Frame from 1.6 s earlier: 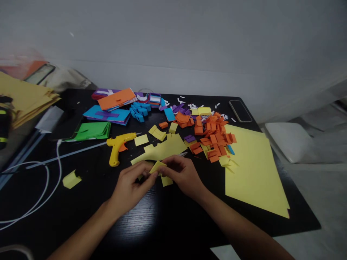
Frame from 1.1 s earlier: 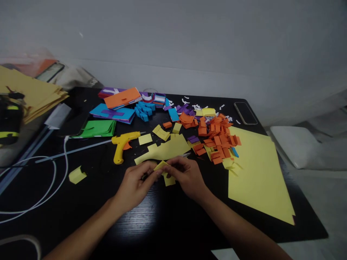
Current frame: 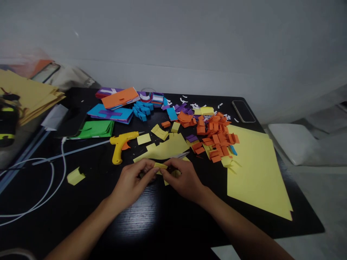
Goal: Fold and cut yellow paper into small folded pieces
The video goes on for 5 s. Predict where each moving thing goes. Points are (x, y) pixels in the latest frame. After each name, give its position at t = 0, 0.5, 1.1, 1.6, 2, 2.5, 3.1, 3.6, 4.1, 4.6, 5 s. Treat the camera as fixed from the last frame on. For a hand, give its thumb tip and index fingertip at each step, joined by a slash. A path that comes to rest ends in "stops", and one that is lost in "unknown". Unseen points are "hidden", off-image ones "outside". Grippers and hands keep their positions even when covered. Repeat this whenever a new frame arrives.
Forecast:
small folded yellow paper piece: (160, 167) (160, 166) (161, 167) (160, 167) (159, 165) (163, 160) (165, 160) (168, 156) (168, 156) (175, 156) (170, 156)
yellow hot glue gun: (122, 142) (122, 142) (122, 142) (122, 142) (122, 142) (122, 141) (122, 131) (130, 149) (130, 149) (133, 155) (137, 158)
left hand: (157, 169)/(157, 170) (157, 168)/(158, 170) (158, 170)/(158, 172) (156, 169)/(158, 170) (157, 167)/(158, 168) (125, 146)/(118, 152) (123, 143)/(114, 140) (141, 153)/(142, 162) (140, 152)/(140, 164) (141, 160)/(143, 163) (144, 163)/(146, 163)
right hand: (161, 169)/(162, 172) (160, 168)/(160, 170) (161, 169)/(161, 171) (161, 166)/(162, 171) (161, 165)/(162, 169) (165, 160)/(167, 155) (167, 164)/(168, 161) (169, 158)/(175, 160) (170, 159)/(172, 154) (168, 161)/(175, 156) (170, 156)/(173, 153)

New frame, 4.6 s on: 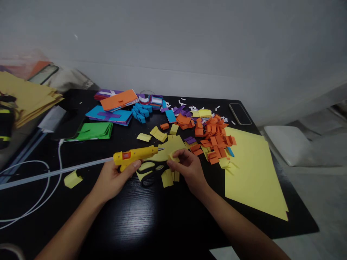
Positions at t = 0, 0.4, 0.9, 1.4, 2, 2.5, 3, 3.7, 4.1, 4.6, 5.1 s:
small folded yellow paper piece: (173, 158) (169, 158) (168, 157) (169, 154) (169, 154) (165, 166) (160, 172) (160, 168) (159, 167) (159, 167) (168, 154)
yellow hot glue gun: (132, 157) (136, 160) (137, 159) (142, 162) (136, 160) (130, 152) (137, 155) stops
left hand: (140, 162)/(141, 165) (143, 165)/(144, 165) (143, 164)/(147, 159) (146, 168)/(147, 168) (142, 165)/(141, 167) (145, 158)/(142, 159) (156, 170)/(151, 166) (155, 168)/(151, 166) (155, 168)/(150, 164) (157, 170)/(152, 165) (144, 160)/(143, 167)
right hand: (167, 162)/(174, 158) (169, 158)/(171, 155) (168, 159)/(170, 155) (171, 156)/(172, 151) (174, 152)/(174, 149) (162, 167)/(170, 158) (154, 176)/(161, 166) (160, 169)/(160, 159) (159, 168)/(166, 167) (154, 178)/(162, 168) (168, 158)/(172, 153)

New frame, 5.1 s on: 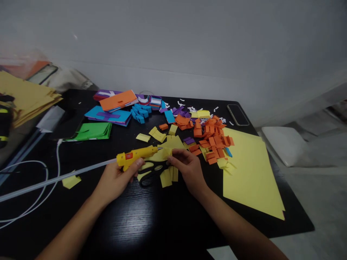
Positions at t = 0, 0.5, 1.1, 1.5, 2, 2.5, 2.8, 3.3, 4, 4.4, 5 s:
small folded yellow paper piece: (167, 154) (166, 156) (168, 152) (169, 152) (166, 156) (165, 159) (157, 169) (158, 171) (158, 169) stops
yellow hot glue gun: (134, 156) (137, 158) (140, 160) (132, 152) (116, 140) (124, 138) stops
left hand: (143, 160)/(142, 167) (144, 162)/(139, 174) (146, 166)/(142, 175) (141, 156)/(139, 164) (124, 144)/(128, 143) (131, 150)/(129, 151) (157, 170)/(157, 168) (157, 172)/(154, 177) (156, 169)/(154, 174) stops
right hand: (167, 158)/(171, 153) (166, 161)/(170, 155) (170, 156)/(173, 151) (170, 156)/(174, 151) (171, 155)/(171, 154) (163, 164)/(169, 159) (155, 176)/(164, 167) (154, 177)/(160, 165) (157, 172)/(163, 164) (156, 171)/(162, 166) (158, 170)/(161, 172)

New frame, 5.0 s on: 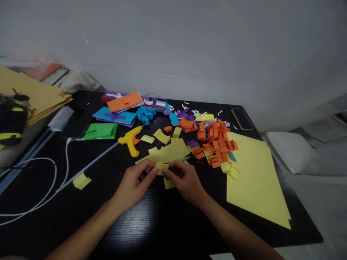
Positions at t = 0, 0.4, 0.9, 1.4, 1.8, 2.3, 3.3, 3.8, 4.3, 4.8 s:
small folded yellow paper piece: (162, 169) (157, 168) (160, 170) (161, 169) (162, 168) (189, 140) (188, 135) stops
long yellow paper strip: (166, 152) (166, 152) (166, 152) (166, 152) (166, 152) (166, 152) (165, 153) (181, 132) (180, 213) (146, 206)
left hand: (159, 169)/(157, 174) (156, 168)/(153, 175) (160, 170)/(155, 177) (160, 170)/(157, 175) (158, 167)/(156, 171) (155, 165)/(155, 168) (158, 176)/(160, 166) (159, 179)/(161, 171) (152, 161)/(154, 163) (162, 167)/(164, 180)
right hand: (162, 171)/(164, 174) (168, 163)/(169, 168) (160, 173)/(164, 177) (163, 170)/(164, 176) (163, 169)/(166, 173) (188, 145)/(195, 141) (182, 153)/(180, 152) (203, 145)/(203, 138) (188, 168)/(187, 161) (166, 166)/(170, 161)

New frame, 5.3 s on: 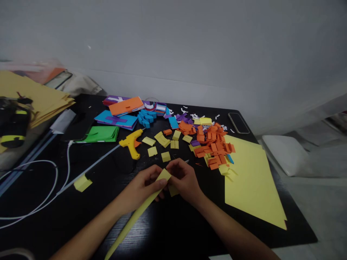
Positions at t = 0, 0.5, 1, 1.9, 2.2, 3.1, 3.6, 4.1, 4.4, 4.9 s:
left hand: (168, 179)/(167, 181) (167, 175)/(162, 179) (165, 172)/(162, 180) (166, 176)/(160, 180) (164, 173)/(158, 178) (163, 178)/(157, 183) (162, 178)/(156, 185) (163, 179)/(157, 185) (164, 179)/(157, 185) (164, 177)/(158, 182)
right hand: (161, 175)/(167, 170) (164, 172)/(165, 171) (163, 173)/(164, 172) (162, 175)/(163, 171) (162, 176)/(162, 171) (160, 181)/(161, 177) stops

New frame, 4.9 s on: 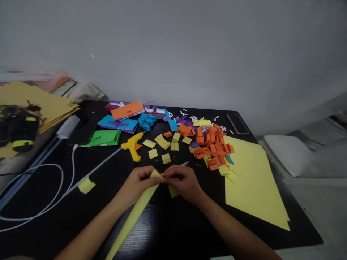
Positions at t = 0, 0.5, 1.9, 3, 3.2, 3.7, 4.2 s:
long yellow paper strip: (135, 213) (137, 212) (142, 212) (148, 198) (161, 172) (143, 171) (161, 212)
left hand: (164, 178)/(159, 183) (164, 178)/(158, 184) (162, 173)/(160, 181) (164, 177)/(155, 188) (160, 175)/(154, 184) (129, 150)/(127, 160) (164, 178)/(156, 188)
right hand: (159, 181)/(161, 179) (159, 182)/(162, 179) (164, 176)/(166, 180) (172, 160)/(173, 166) (184, 151)/(184, 157) (167, 196)/(170, 194) (164, 173)/(165, 173)

